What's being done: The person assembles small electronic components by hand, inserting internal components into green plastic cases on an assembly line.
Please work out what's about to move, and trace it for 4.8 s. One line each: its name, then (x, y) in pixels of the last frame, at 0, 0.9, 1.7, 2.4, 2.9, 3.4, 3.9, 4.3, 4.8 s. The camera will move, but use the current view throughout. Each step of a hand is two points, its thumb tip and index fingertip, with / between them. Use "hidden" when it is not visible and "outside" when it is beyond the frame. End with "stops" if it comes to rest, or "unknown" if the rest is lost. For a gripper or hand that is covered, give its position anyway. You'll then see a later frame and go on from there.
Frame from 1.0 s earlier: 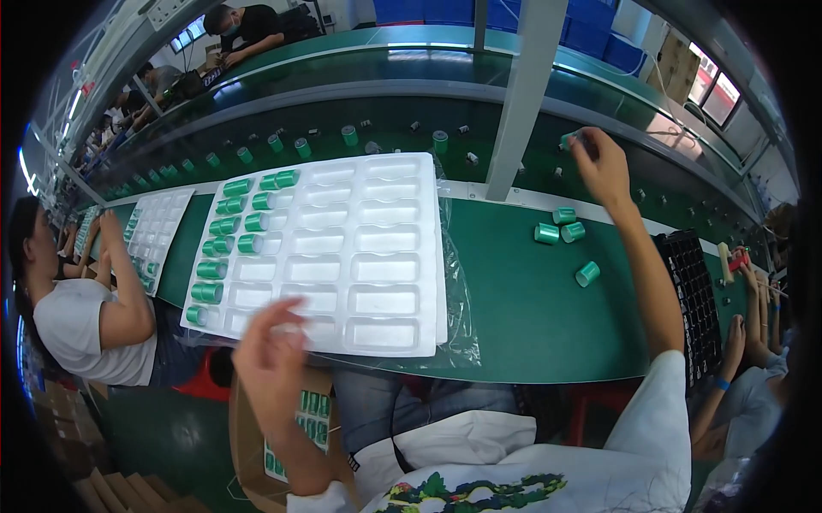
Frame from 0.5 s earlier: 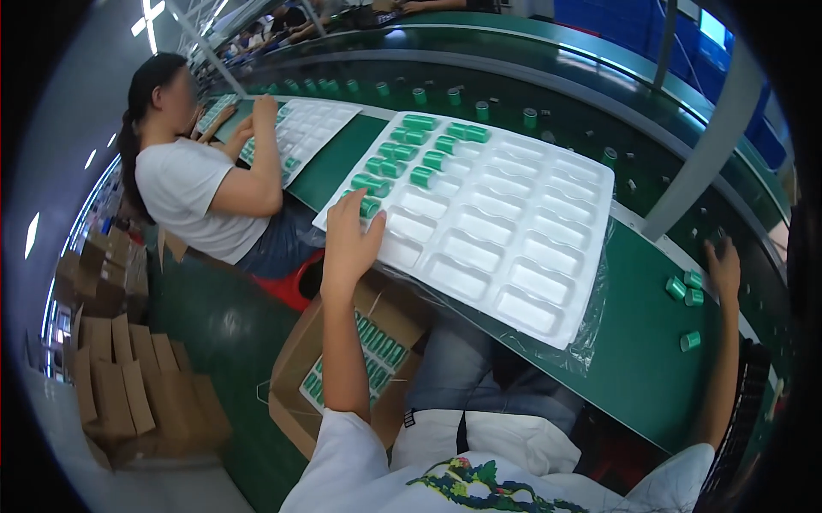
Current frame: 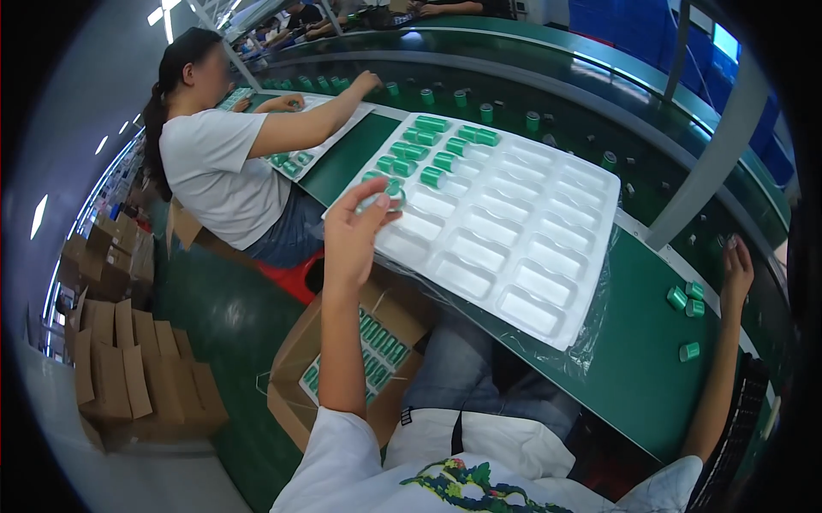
green plastic case: (392, 194) (634, 322) (627, 334) (733, 248) (730, 239) stops
green plastic case: (677, 298) (677, 298) (677, 298) (677, 298) (676, 299) (659, 338) (663, 336) (672, 327) (717, 271)
grey electronic insert: (730, 242) (621, 350) hidden hidden hidden hidden hidden hidden hidden
grey electronic insert: hidden hidden hidden hidden hidden (737, 287) (692, 325) (690, 329) (730, 270)
left hand: (386, 196)/(393, 184) (596, 322)/(611, 312) (605, 382)/(620, 340) (598, 312)/(605, 271) (668, 311)/(671, 280) (648, 337)/(657, 317) (639, 334)/(650, 329) (655, 341)/(658, 337) (683, 359)/(682, 322)
right hand: (736, 249)/(737, 239) (623, 363)/(630, 332) (607, 369)/(617, 348) (713, 241)/(730, 242) (700, 246)/(708, 243) (725, 288)/(716, 266) (660, 359)/(673, 336) (657, 361)/(669, 342) (700, 287)/(710, 269)

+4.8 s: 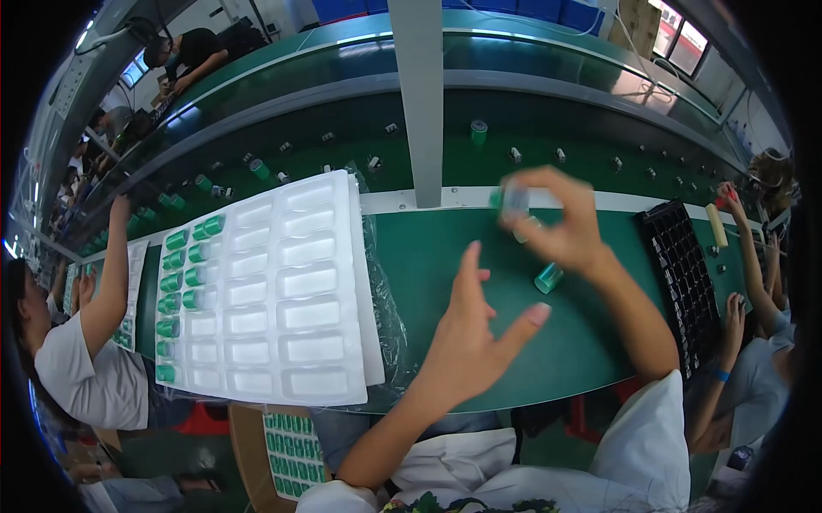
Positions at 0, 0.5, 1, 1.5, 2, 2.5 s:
green plastic case: (509, 203) (525, 140) (518, 146) stops
green plastic case: (548, 277) (567, 287) (550, 310) (479, 304) stops
grey electronic insert: (516, 200) (525, 132) (519, 138) stops
grey electronic insert: hidden hidden (541, 139) (528, 264) (514, 296) (498, 310)
left hand: (541, 312)/(517, 268) (562, 316)/(553, 298) (554, 321)/(551, 286) (463, 299)/(479, 282) (465, 308)/(460, 284) (475, 316)/(466, 290)
right hand: (522, 210)/(524, 181) (508, 151)/(526, 131) (540, 149)/(542, 137) (536, 281)/(532, 237) (513, 316)/(518, 282) (505, 328)/(512, 290)

